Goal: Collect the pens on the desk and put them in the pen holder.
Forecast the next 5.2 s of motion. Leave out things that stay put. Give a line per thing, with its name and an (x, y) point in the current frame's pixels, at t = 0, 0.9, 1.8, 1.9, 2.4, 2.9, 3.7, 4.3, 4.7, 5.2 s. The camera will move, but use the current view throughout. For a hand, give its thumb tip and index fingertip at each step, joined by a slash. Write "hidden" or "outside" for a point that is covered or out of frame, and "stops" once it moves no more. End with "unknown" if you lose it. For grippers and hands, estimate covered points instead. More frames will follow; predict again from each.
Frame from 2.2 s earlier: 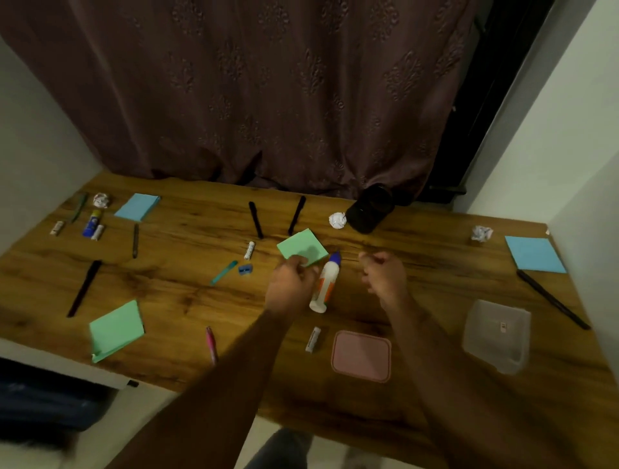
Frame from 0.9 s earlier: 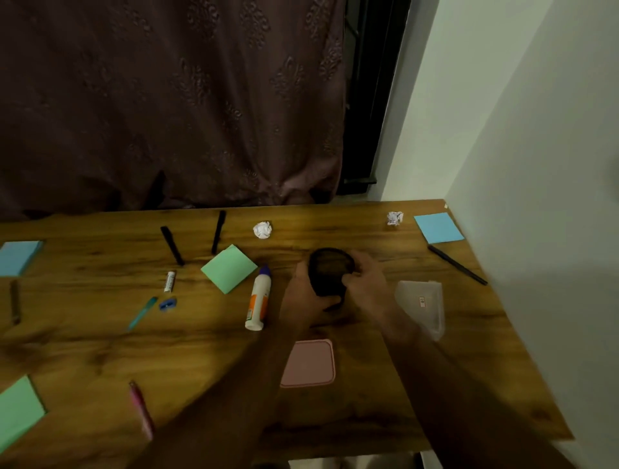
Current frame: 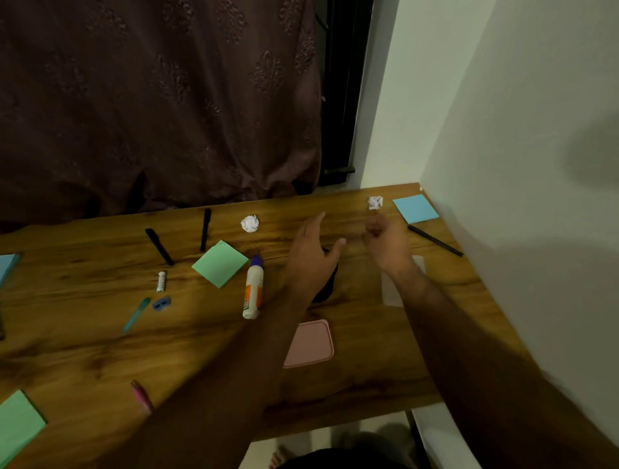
black pen: (435, 241) (415, 232) (270, 236) (272, 237) (222, 277) (137, 288) (109, 290) (65, 311) (43, 326) (6, 360)
black pen: (205, 230) (205, 230) (205, 230) (205, 230) (205, 230) (205, 230) (148, 245) (79, 309) (58, 322) hidden
black pen: (160, 247) (160, 247) (160, 247) (160, 247) (160, 247) (160, 247) (160, 247) (154, 239) (158, 238) (16, 346)
left hand: (342, 237)/(320, 211) (381, 230)/(370, 224) (256, 218)/(259, 222) (253, 229)/(254, 230) (209, 256)/(223, 254) (119, 264)/(140, 265) (95, 268)/(113, 271) (64, 291)/(68, 289) (35, 307)/(40, 304) outside/(6, 337)
right hand: (367, 235)/(366, 222) (414, 230)/(423, 233) (256, 225)/(255, 215) (260, 228)/(260, 217) (231, 258)/(227, 255) (197, 222)/(200, 228) (138, 248)/(143, 244) (130, 245)/(144, 248) (146, 246)/(156, 245) outside/(7, 348)

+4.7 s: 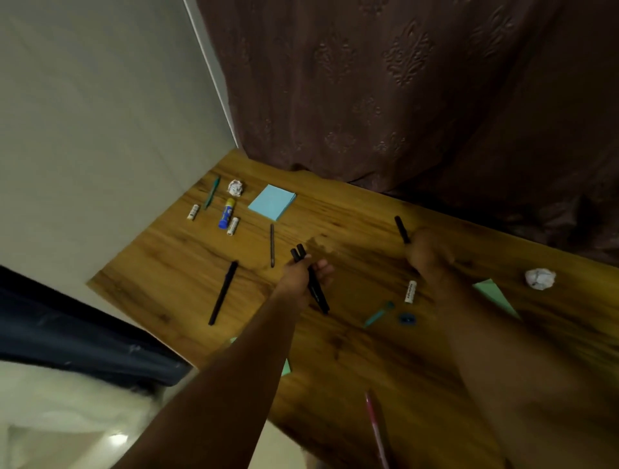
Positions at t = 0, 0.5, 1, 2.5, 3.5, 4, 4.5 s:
black pen: (312, 281) (291, 302) (223, 325) (255, 285) (226, 243) (182, 210) (159, 202)
black pen: (403, 233) (290, 287) hidden hidden hidden hidden hidden
black pen: (223, 292) (223, 292) (223, 292) (257, 283) hidden hidden hidden
thin dark pencil: (272, 246) (272, 246) (272, 246) (272, 246) (221, 221) (196, 209) hidden
left hand: (311, 260)/(311, 257) (273, 275)/(291, 279) (219, 300)/(223, 306) (275, 265)/(269, 268) (246, 222)/(236, 229) (193, 191)/(191, 201) (169, 186)/(164, 189)
right hand: (406, 244)/(413, 246) (293, 297)/(300, 298) (228, 311)/(235, 310) (282, 281)/(281, 283) unknown

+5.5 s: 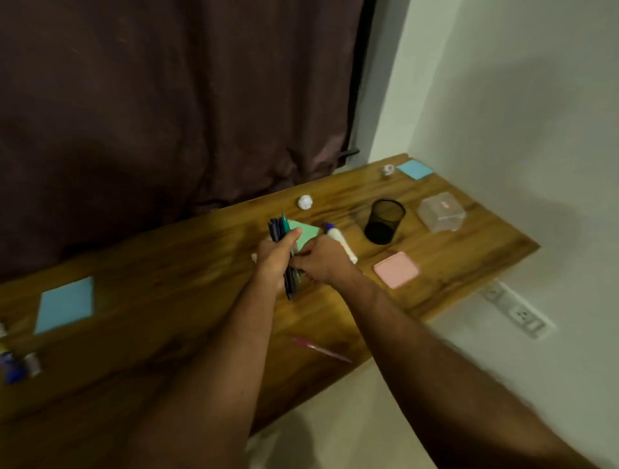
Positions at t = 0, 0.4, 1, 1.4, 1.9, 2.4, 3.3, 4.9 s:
black pen: (284, 261) (372, 232) (386, 180) (384, 186) (381, 186) hidden hidden hidden
green pen: (288, 242) (370, 216) (388, 168) (382, 179) (378, 187) hidden hidden (387, 206)
pink pen: (321, 349) (321, 349) (321, 349) (321, 349) (321, 349) (321, 349) (321, 349) (322, 336)
left hand: (301, 230)/(296, 235) (386, 206)/(377, 210) (401, 160)/(396, 164) (396, 174)/(393, 176) (393, 181)/(380, 176) (391, 185)/(373, 173) (352, 200)/(345, 194) (249, 293)/(243, 291)
right hand: (292, 260)/(298, 268) (385, 226)/(384, 228) (390, 183)/(388, 180) (391, 194)/(384, 190) (391, 197)/(389, 201) (391, 196)/(390, 200) (371, 187)/(366, 191) (291, 320)/(298, 320)

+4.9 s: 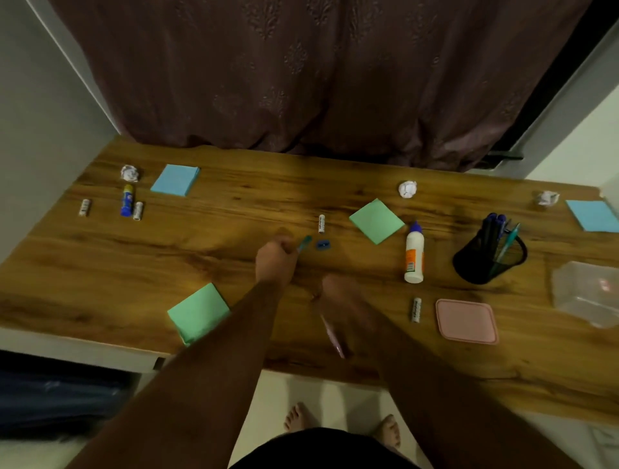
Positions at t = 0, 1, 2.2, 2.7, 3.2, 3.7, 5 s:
pink pen: (331, 332) (379, 263) (549, 214) (504, 237) stops
teal pen-like cutter: (302, 246) (323, 221) (481, 200) (486, 196) (515, 234) hidden hidden
left hand: (295, 249)/(291, 244) (322, 225)/(330, 231) (501, 198)/(494, 210) (492, 204)/(493, 206) (469, 208)/(473, 212) (393, 241)/(396, 244) (419, 211)/(414, 215)
right hand: (313, 297)/(320, 301) (379, 239)/(378, 243) (570, 188)/(572, 186) (536, 203)/(533, 199) (515, 226)/(521, 229) (482, 223)/(486, 221) (424, 230)/(424, 208)

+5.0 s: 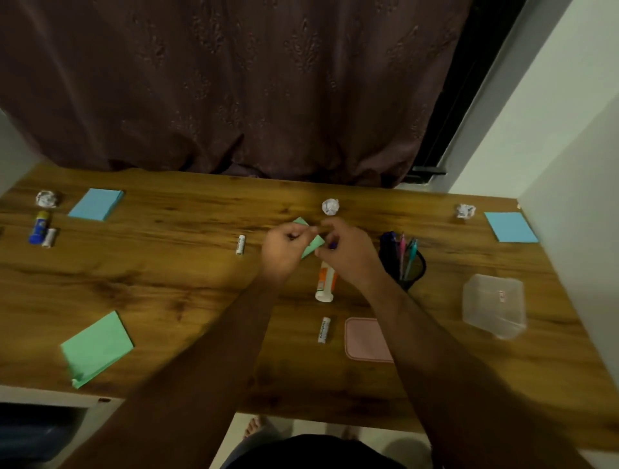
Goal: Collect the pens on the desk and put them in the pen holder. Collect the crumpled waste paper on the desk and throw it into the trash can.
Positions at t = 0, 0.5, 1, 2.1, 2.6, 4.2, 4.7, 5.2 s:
crumpled paper ball: (465, 211) (465, 211) (465, 211) (465, 211) (465, 211) hidden (441, 217) (417, 189)
left hand: (315, 230)/(314, 234) (374, 235)/(374, 240) (374, 246)/(373, 248) (403, 266)/(381, 243) (415, 287)/(382, 234) (328, 222)/(322, 219) (331, 209)/(321, 198) (339, 212)/(332, 212)
right hand: (316, 250)/(319, 227) (407, 262)/(408, 245) (421, 259)/(419, 239) (422, 260)/(415, 261) (417, 255)/(412, 252) unknown

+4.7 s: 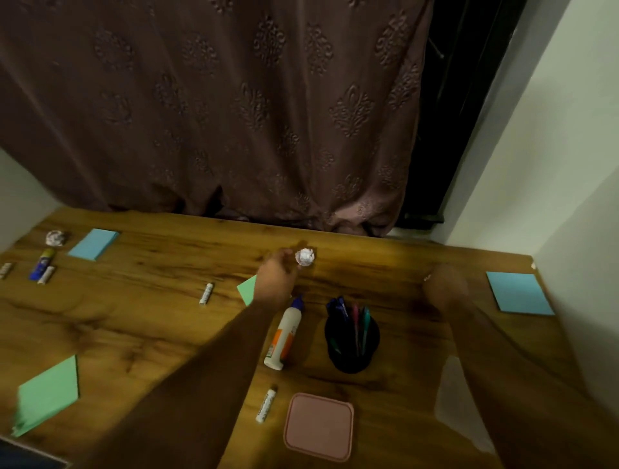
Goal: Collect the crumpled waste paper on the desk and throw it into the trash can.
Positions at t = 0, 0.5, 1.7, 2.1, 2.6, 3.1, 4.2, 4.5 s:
crumpled paper ball: (428, 278) (388, 251) (46, 261) outside outside outside hidden hidden
crumpled paper ball: (305, 257) hidden (27, 276) outside outside outside (132, 305) (174, 323)
crumpled paper ball: (55, 238) (55, 238) (55, 238) (55, 238) (56, 241) (24, 261) (161, 273) (206, 291)
left hand: (298, 265)/(291, 251) (312, 266)/(309, 264) (36, 240)/(47, 265) outside outside outside (148, 268)/(161, 278) (194, 283)/(200, 299)
right hand: (432, 277)/(428, 278) (371, 248)/(368, 246) (52, 259)/(51, 250) (38, 242)/(35, 230) (52, 238)/(53, 236) (6, 243)/(7, 254) (152, 273)/(152, 275) (200, 291)/(203, 300)

